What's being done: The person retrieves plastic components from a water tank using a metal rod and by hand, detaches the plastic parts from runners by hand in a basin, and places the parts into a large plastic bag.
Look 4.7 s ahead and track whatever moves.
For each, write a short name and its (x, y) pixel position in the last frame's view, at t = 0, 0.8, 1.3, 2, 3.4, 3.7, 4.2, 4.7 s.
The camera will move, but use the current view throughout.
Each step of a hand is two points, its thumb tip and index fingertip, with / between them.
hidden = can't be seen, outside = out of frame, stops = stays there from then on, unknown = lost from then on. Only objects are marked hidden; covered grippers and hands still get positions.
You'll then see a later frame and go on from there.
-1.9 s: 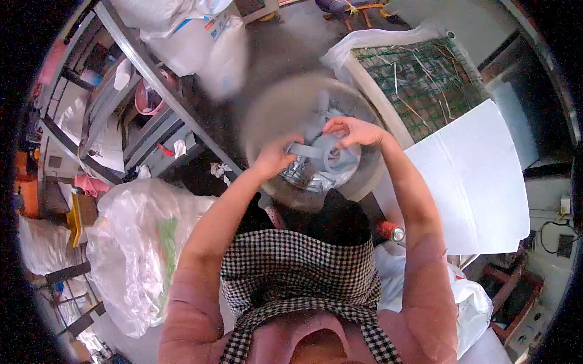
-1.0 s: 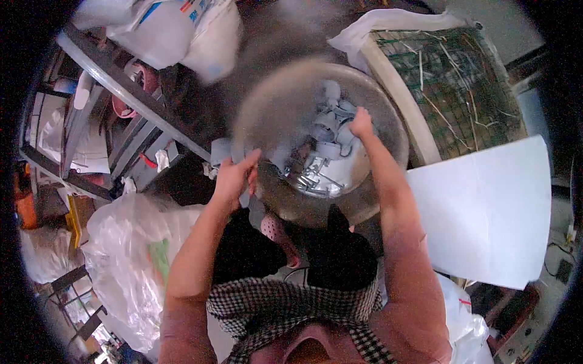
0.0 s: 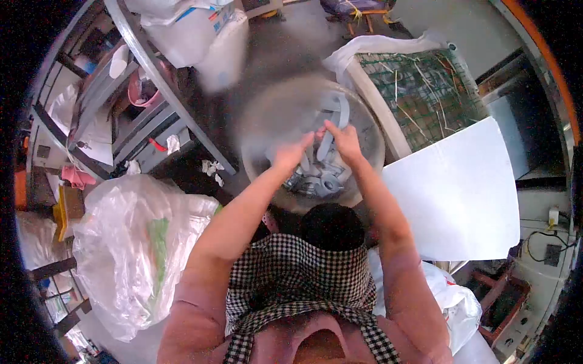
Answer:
first bunch of grey plastic parts: (291, 132) (281, 120) (57, 230) hidden hidden hidden hidden hidden
grey plastic handle piece: (335, 118) (336, 108) (363, 123) (325, 125) (307, 120) (326, 117) (323, 121) (321, 124)
grey plastic handle piece: hidden hidden hidden hidden hidden (367, 148) (375, 152) (383, 155)
left hand: (311, 137)/(306, 135) (303, 127)/(300, 124) (67, 219)/(76, 223) (304, 118)/(318, 127) (340, 145)/(336, 150) (357, 162)/(349, 161) (359, 166)/(349, 168) (362, 160)/(347, 161)
right hand: (326, 124)/(324, 125) (305, 135)/(310, 135) (335, 134)/(336, 133) (319, 133)/(315, 136) (363, 148)/(383, 123) (368, 161)/(384, 132) (391, 163)/(414, 139) (381, 168)/(406, 151)

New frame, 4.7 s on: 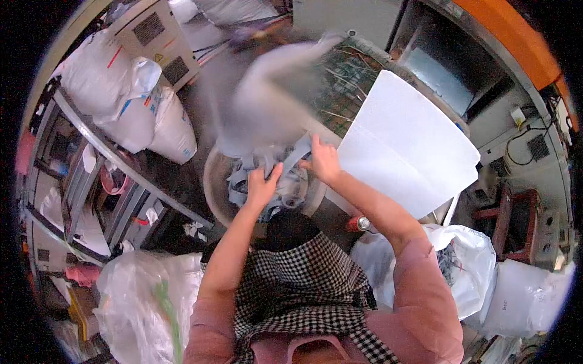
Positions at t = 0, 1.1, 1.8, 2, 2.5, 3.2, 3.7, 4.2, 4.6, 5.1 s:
grey plastic handle piece: (239, 153) (256, 160) hidden hidden hidden hidden hidden hidden hidden hidden
grey plastic handle piece: (297, 153) (407, 64) hidden hidden hidden hidden hidden hidden hidden hidden
grey plastic handle piece: hidden hidden hidden hidden hidden hidden (257, 165) (261, 189) (251, 194) (253, 184)
left hand: (280, 165)/(274, 172) (266, 181)/(261, 177) (275, 196)/(268, 184) (265, 194)/(258, 188) (230, 201)/(217, 199) (116, 267)/(107, 260) (252, 176)/(254, 191) (257, 200)/(253, 200) (253, 202)/(243, 205) (256, 191)/(252, 192)
right hand: (300, 164)/(315, 140) (405, 67)/(417, 51) (251, 168)/(264, 160) (251, 166)/(266, 158) (253, 175)/(258, 164) (263, 183)/(266, 171) (265, 163)/(264, 154) (253, 174)/(261, 173) (261, 164)/(269, 166) (263, 167)/(262, 165)

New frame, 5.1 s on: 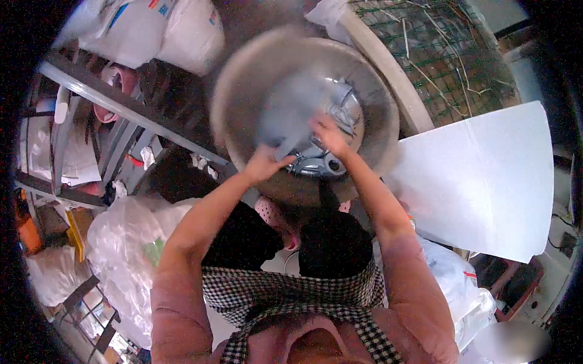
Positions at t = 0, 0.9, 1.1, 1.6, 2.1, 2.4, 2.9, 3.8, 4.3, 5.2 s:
second bunch of grey plastic parts: hidden hidden hidden hidden (296, 105) (251, 114) (280, 138) (273, 106) (248, 114) (232, 125)
left hand: (294, 157)/(288, 152) (276, 151)/(269, 133) (295, 154)/(296, 144) (318, 131)/(314, 126) (288, 102)/(291, 108) (293, 130)/(281, 104) (301, 178)/(293, 164) (305, 157)/(299, 141) (277, 142)/(272, 141) (250, 122)/(259, 117)
right hand: (313, 121)/(311, 114) (562, 116)/(562, 118) (550, 101)/(556, 102) (339, 129)/(339, 120) (316, 109)/(319, 109) (287, 142)/(284, 120) (311, 148)/(315, 110) (307, 131)/(314, 103) (326, 154)/(323, 144) (273, 117)/(275, 113)

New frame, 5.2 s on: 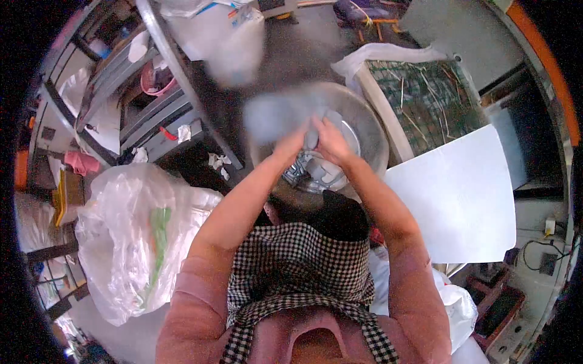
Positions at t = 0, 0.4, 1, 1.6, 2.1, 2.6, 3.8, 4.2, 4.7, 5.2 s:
second bunch of grey plastic parts: (287, 116) (258, 129) (187, 160) (56, 240) hidden hidden hidden hidden hidden hidden
grey plastic handle piece: hidden hidden hidden hidden (314, 153) (352, 148) (346, 155) (313, 151) (284, 135) (295, 114)
left hand: (305, 114)/(308, 115) (278, 122)/(284, 127) (195, 177)/(204, 160) (67, 245)/(70, 248) (262, 146)/(262, 141) (284, 136)/(290, 126) (279, 158)/(277, 154) (305, 148)/(307, 151) (286, 135)/(288, 136) (321, 116)/(322, 117)
right hand: (314, 119)/(312, 120) (283, 125)/(291, 135) (206, 177)/(209, 165) (269, 113)/(269, 111) (310, 171)/(317, 154) (356, 153)/(355, 145) (359, 156)/(349, 154) (330, 140)/(319, 139) (323, 153)/(325, 144) (329, 125)/(328, 128)

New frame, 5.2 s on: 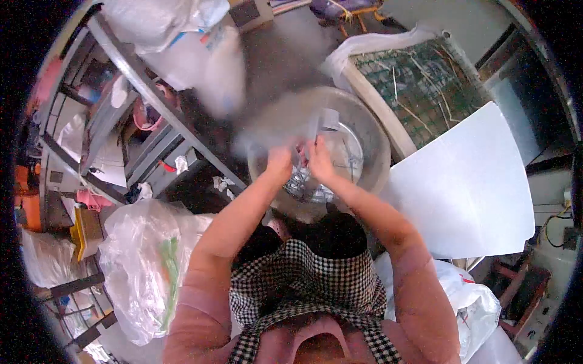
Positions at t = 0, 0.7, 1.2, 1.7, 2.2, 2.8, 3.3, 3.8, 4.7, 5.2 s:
grey plastic handle piece: (269, 138) (308, 138) (313, 137) (268, 113) (282, 116) (310, 116) (287, 121) (274, 128) (187, 202) hidden
grey plastic handle piece: (324, 121) (327, 135) (327, 140) (396, 112) hidden hidden hidden hidden hidden hidden
grey plastic handle piece: hidden hidden hidden hidden hidden hidden (325, 131) (334, 132) (292, 142) (263, 144)
left hand: (295, 134)/(299, 134) (319, 166)/(309, 146) (322, 166)/(315, 146) (299, 151)/(295, 151) (309, 152)/(311, 148) (323, 166)/(318, 161) (302, 152)/(300, 155) (308, 149)/(304, 150) (195, 216)/(208, 222) (147, 264)/(155, 261)
right hand: (308, 141)/(309, 144) (332, 145)/(341, 118) (327, 150)/(333, 133) (388, 124)/(412, 111) (501, 107)/(519, 101) (322, 150)/(328, 131) (331, 138)/(336, 124) (298, 143)/(300, 151) (271, 173)/(295, 163) (257, 174)/(271, 162)

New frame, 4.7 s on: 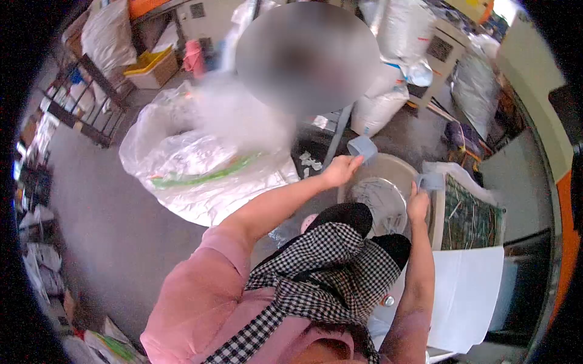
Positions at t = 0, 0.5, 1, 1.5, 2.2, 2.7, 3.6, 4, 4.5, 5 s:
large translucent plastic bag: (205, 153) (205, 152) (198, 152) (199, 149) (209, 146) (186, 138) (193, 163) (211, 167) (211, 170) (212, 174)
grey plastic handle piece: (430, 182) (414, 170) (373, 126) (186, 102) hidden hidden hidden hidden hidden hidden
left hand: (361, 159)/(351, 170) (266, 138)/(263, 144) (227, 140)/(227, 143) (200, 178)/(191, 185) (154, 140)/(131, 144) (82, 126)/(78, 125) (99, 202)/(91, 197) (138, 210)/(127, 204) (148, 209)/(145, 192) (200, 170)/(193, 162)
right hand: (411, 185)/(415, 192) (398, 178)/(402, 181) (359, 149)/(371, 149) (180, 124)/(191, 113) (239, 127)/(257, 99) (257, 88)/(261, 85) (285, 102)/(285, 96) (293, 126)/(297, 111) (264, 171)/(259, 147) (256, 162)/(255, 151)

